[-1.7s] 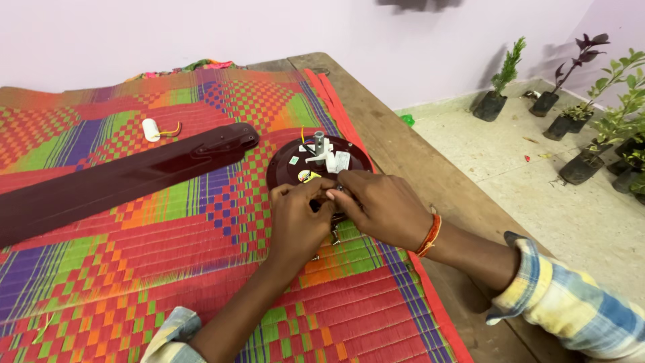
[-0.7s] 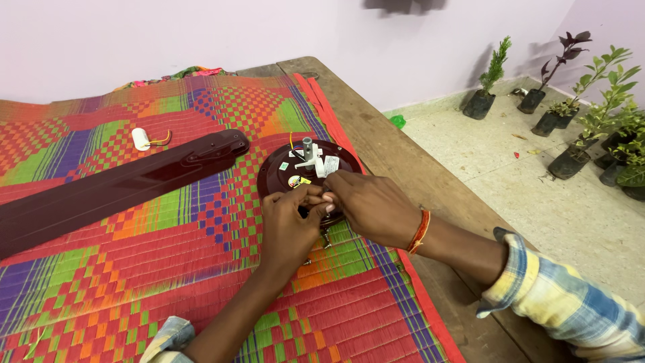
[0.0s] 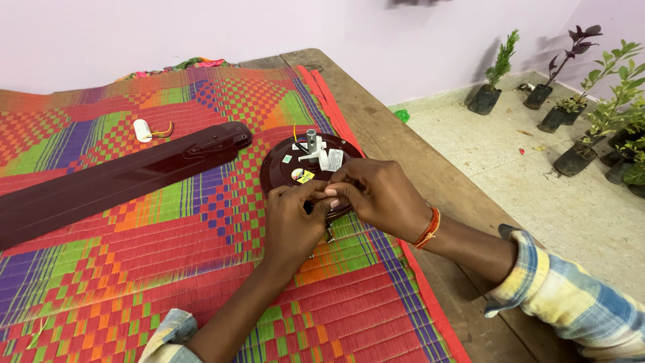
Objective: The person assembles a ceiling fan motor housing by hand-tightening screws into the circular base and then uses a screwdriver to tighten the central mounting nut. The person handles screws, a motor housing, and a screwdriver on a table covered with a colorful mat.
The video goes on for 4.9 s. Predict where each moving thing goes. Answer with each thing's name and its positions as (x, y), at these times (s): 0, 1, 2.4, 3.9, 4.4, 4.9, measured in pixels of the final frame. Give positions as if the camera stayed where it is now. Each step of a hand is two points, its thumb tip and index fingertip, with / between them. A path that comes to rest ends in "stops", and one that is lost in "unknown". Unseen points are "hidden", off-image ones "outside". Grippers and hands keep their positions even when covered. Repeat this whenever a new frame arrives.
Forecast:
left hand: (336, 200)/(331, 190) (328, 202)/(325, 199) (334, 204)/(331, 200) (330, 204)/(327, 201) (328, 206)/(323, 207) (307, 187)/(317, 176)
right hand: (330, 189)/(337, 187) (323, 194)/(336, 192) (327, 187)/(342, 191) (327, 189)/(326, 188) (330, 197)/(324, 195) (328, 194)/(328, 188)

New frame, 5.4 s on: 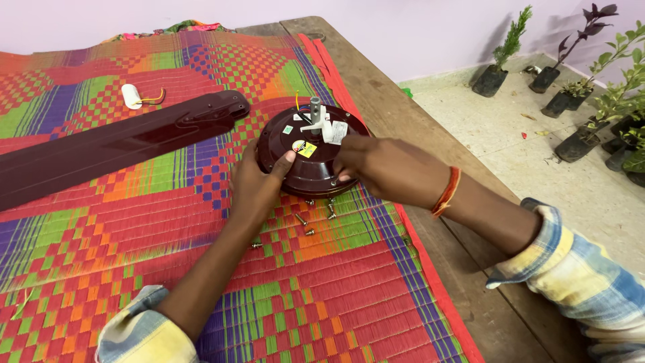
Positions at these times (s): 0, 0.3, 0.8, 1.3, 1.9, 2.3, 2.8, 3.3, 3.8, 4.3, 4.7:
small blue-handled screwdriver: hidden hidden hidden hidden hidden hidden hidden hidden (369, 196) (361, 185) (354, 175)
small silver screw: (334, 184) (338, 187) (342, 190) (344, 194) (343, 195) (344, 194) (345, 197) (340, 197) (343, 195) (339, 192) (333, 188)
left hand: (293, 155)/(266, 139) (306, 167)/(255, 126) (311, 170)/(250, 118) (318, 173)/(266, 118) (320, 175)/(276, 122) (320, 174)/(276, 123) (325, 177)/(285, 129) (325, 177)/(291, 142) (323, 175)/(289, 153) (319, 173)/(288, 156) (306, 170)/(276, 155)
right hand: (345, 178)/(343, 172) (361, 185)/(353, 175) (358, 194)/(367, 189) (351, 192)/(368, 208) (351, 196)/(353, 196) (376, 203)/(357, 187) (353, 199)/(357, 201) (363, 208)/(355, 194) (355, 197)/(357, 192) (358, 201)/(357, 192) (356, 179)/(355, 169)

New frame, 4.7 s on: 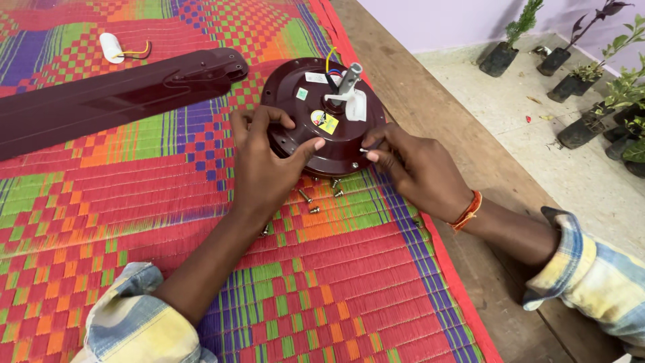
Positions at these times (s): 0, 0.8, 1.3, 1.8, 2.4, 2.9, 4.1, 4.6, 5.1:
small blue-handled screwdriver: (371, 152) (389, 141) (391, 140) (413, 153) (393, 143) (367, 136) (377, 136) (368, 130) (370, 134)
small silver screw: (355, 165) (336, 163) (355, 162) stops
left hand: (319, 144)/(286, 125) (296, 125)/(267, 114) (260, 124)/(255, 129) (319, 137)/(327, 124) (362, 161)/(359, 156) (349, 159)/(348, 153) (378, 136)/(385, 123) (368, 132)/(379, 123) (378, 138)/(383, 128)
right hand: (373, 156)/(372, 145) (390, 147)/(391, 145) (393, 144)/(396, 141) (385, 153)/(382, 145) (391, 153)/(389, 134) (365, 146)/(358, 131) (371, 153)/(370, 136) (363, 161)/(365, 149) (364, 163)/(364, 146)

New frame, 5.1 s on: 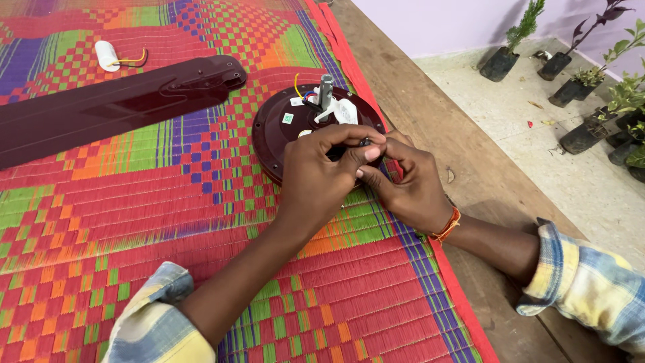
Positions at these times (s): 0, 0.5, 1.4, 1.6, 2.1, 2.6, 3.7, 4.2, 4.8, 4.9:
left hand: (373, 149)/(378, 139) (360, 145)/(380, 144) (363, 146)/(377, 129) (365, 143)/(382, 128) (370, 144)/(388, 130) (367, 147)/(378, 146) (360, 144)/(373, 146) (357, 145)/(365, 142) (377, 152)/(366, 146) (376, 152)/(366, 147)

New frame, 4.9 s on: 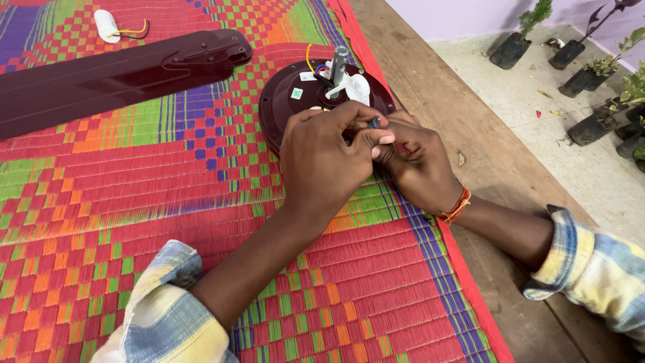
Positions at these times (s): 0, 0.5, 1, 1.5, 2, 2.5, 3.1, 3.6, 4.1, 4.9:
small blue-handled screwdriver: (374, 124) (368, 121) (372, 119) (375, 121) (371, 121) (368, 122) (368, 120) (371, 120) (373, 114) (367, 112)
left hand: (388, 131)/(379, 125) (392, 129)/(371, 123) (388, 124)/(383, 115) (381, 124)/(387, 123) (386, 124)/(372, 123) (385, 125)/(363, 127) (387, 122)/(359, 126) (392, 128)/(384, 112) (381, 118)/(387, 107) (379, 122)/(379, 106)
right hand: (371, 152)/(365, 138) (366, 152)/(367, 141) (365, 153)/(365, 138) (365, 155)/(366, 141) (367, 151)/(374, 139) (370, 149)/(371, 140) (372, 149)/(368, 140) (373, 147)/(363, 139) (368, 146)/(364, 136) (399, 123)/(382, 118)

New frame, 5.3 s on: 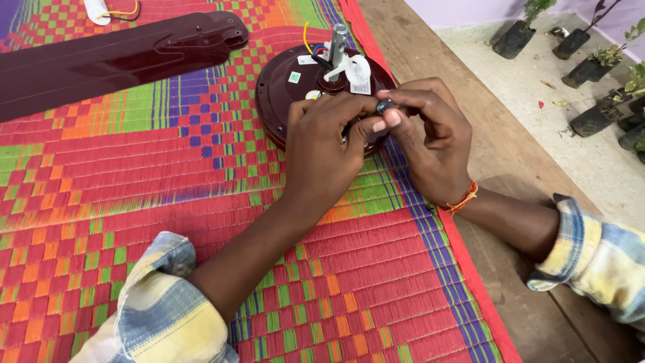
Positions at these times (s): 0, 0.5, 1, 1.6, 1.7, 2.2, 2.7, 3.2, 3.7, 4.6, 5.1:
left hand: (382, 118)/(378, 110) (378, 121)/(377, 112) (377, 127)/(369, 124) (381, 128)/(366, 126) (378, 127)/(363, 127) (380, 128)/(370, 122) (383, 132)/(371, 124) (382, 131)/(370, 125) stops
right hand: (391, 115)/(387, 99) (389, 110)/(387, 96) (377, 110)/(379, 116) (377, 111)/(380, 115) (375, 110)/(378, 113) (379, 108)/(371, 107) (385, 108)/(368, 111) (387, 108)/(368, 105) (382, 110)/(370, 108) (382, 113)/(374, 103) (383, 112)/(372, 115)

